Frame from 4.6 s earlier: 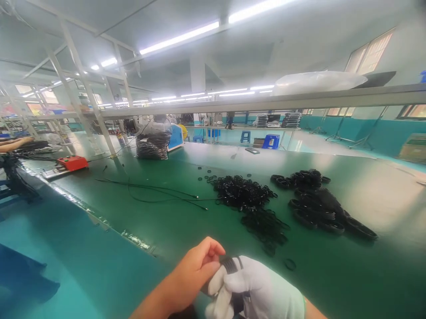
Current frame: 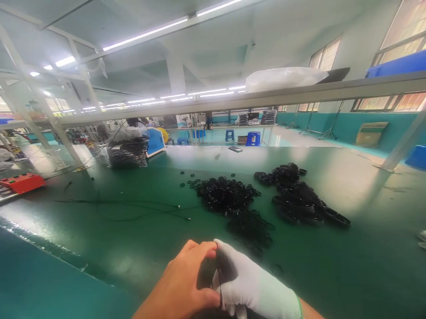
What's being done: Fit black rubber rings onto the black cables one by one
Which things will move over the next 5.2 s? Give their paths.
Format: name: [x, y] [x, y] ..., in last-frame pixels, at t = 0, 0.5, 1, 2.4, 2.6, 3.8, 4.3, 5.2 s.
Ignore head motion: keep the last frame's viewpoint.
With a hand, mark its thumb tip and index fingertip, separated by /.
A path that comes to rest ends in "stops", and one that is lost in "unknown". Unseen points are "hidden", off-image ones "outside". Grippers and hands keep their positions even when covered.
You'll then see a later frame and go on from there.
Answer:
black cable: [225, 270] [223, 272] [237, 274] [223, 273] [220, 262] [231, 242] [294, 195] hidden
black cable: [120, 220] [120, 220] [120, 220] [120, 220] [120, 220] [131, 207] [164, 195] [169, 243]
black rubber ring: [217, 273] [221, 292] [223, 286] hidden hidden hidden hidden hidden
left hand: [209, 300]/[219, 256] [218, 296]/[217, 284] [215, 301]/outside [213, 256]/[223, 243] [206, 257]/[210, 238] [191, 208]/[192, 208] [186, 197]/[184, 200] [201, 238]/[206, 246]
right hand: [217, 300]/[208, 252] [218, 299]/[208, 254] [235, 309]/[221, 276] [229, 261]/[215, 267] [217, 266]/[214, 255] [234, 265]/[229, 242] [295, 192]/[298, 187] [213, 243]/[207, 253]

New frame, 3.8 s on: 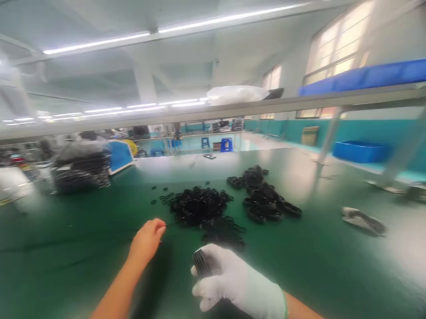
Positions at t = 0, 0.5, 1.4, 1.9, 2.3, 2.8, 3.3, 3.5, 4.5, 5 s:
black cable: [202, 265] [262, 198] hidden hidden hidden hidden hidden hidden hidden hidden
black cable: [87, 244] [137, 218] [128, 290] [121, 279] [145, 292] [143, 276] outside outside outside [195, 311]
left hand: [163, 230]/[166, 230] [158, 218]/[156, 222] [171, 267]/[178, 276] [167, 270]/[172, 276] [186, 282]/[191, 288] [173, 275]/[182, 277] unknown
right hand: [205, 292]/[201, 265] [262, 195]/[264, 190] [183, 271]/[179, 283] [212, 224]/[210, 218] outside [210, 293]/[186, 315] [196, 302]/[171, 311] outside outside [187, 305]/[175, 291]

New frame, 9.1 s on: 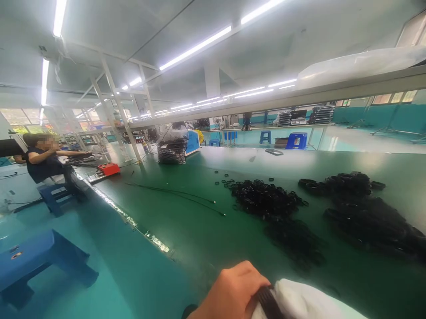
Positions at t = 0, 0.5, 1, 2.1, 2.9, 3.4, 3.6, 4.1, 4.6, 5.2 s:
black cable: [270, 303] [257, 288] [261, 272] [267, 259] [279, 253] [272, 252] [261, 264] [268, 263] [275, 269] [267, 267]
black rubber ring: hidden hidden hidden [232, 205] [256, 253] [255, 274] [256, 269] [253, 266] [259, 280] hidden
left hand: [263, 295]/[273, 291] [246, 265]/[265, 281] [245, 258]/[251, 245] [234, 207]/[231, 206] [245, 245]/[245, 260] [247, 291]/[256, 275] [253, 295]/[258, 248] [248, 260]/[247, 265] [248, 280]/[252, 294] [247, 250]/[262, 250]

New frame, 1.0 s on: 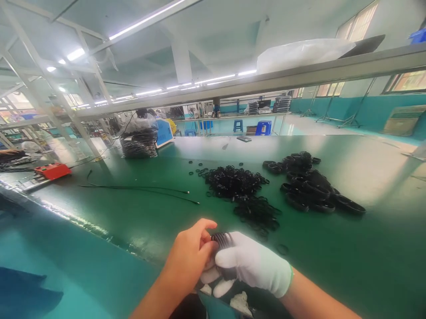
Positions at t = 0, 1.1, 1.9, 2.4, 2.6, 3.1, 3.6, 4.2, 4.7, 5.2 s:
black cable: [225, 254] [232, 241] [241, 233] [236, 233] [227, 246] [232, 244] [236, 249] [231, 248] [228, 249] [227, 246]
black rubber ring: hidden [204, 195] [223, 237] [222, 257] [222, 252] [220, 250] [225, 260] hidden hidden hidden
left hand: [212, 244]/[218, 231] [206, 197]/[203, 196] [213, 233]/[213, 246] [214, 275]/[223, 257] [219, 277]/[224, 232] [216, 245]/[215, 250] [216, 263]/[219, 275] [214, 237]/[227, 233] [213, 236]/[229, 233] [212, 234]/[228, 229]
right hand: [218, 264]/[206, 256] [226, 237]/[215, 238] [236, 239]/[227, 233] [229, 255]/[218, 227] [222, 272]/[211, 232] [227, 267]/[213, 235] [246, 284]/[221, 241] [231, 278]/[214, 257] [229, 276]/[224, 270] [230, 248]/[213, 243]

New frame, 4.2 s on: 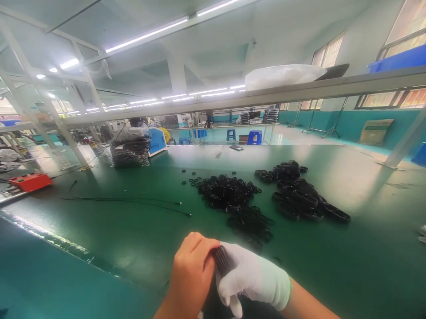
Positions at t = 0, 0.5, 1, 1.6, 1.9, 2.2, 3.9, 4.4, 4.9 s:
black cable: [224, 264] [221, 266] [220, 262] [206, 264] [209, 265] [210, 267] hidden hidden hidden
black cable: [126, 198] [126, 198] [126, 198] [126, 198] [126, 198] [126, 198] [128, 200] [143, 212] [177, 236]
left hand: [206, 252]/[220, 248] [206, 251]/[222, 248] [205, 249]/[221, 243] [197, 247]/[206, 241] [197, 252]/[211, 242] [195, 258]/[212, 249] [169, 208]/[166, 206] unknown
right hand: [224, 300]/[206, 275] [222, 297]/[216, 290] [223, 264]/[206, 259] [213, 251]/[202, 247] [215, 271]/[201, 252] [211, 296]/[201, 262] unknown

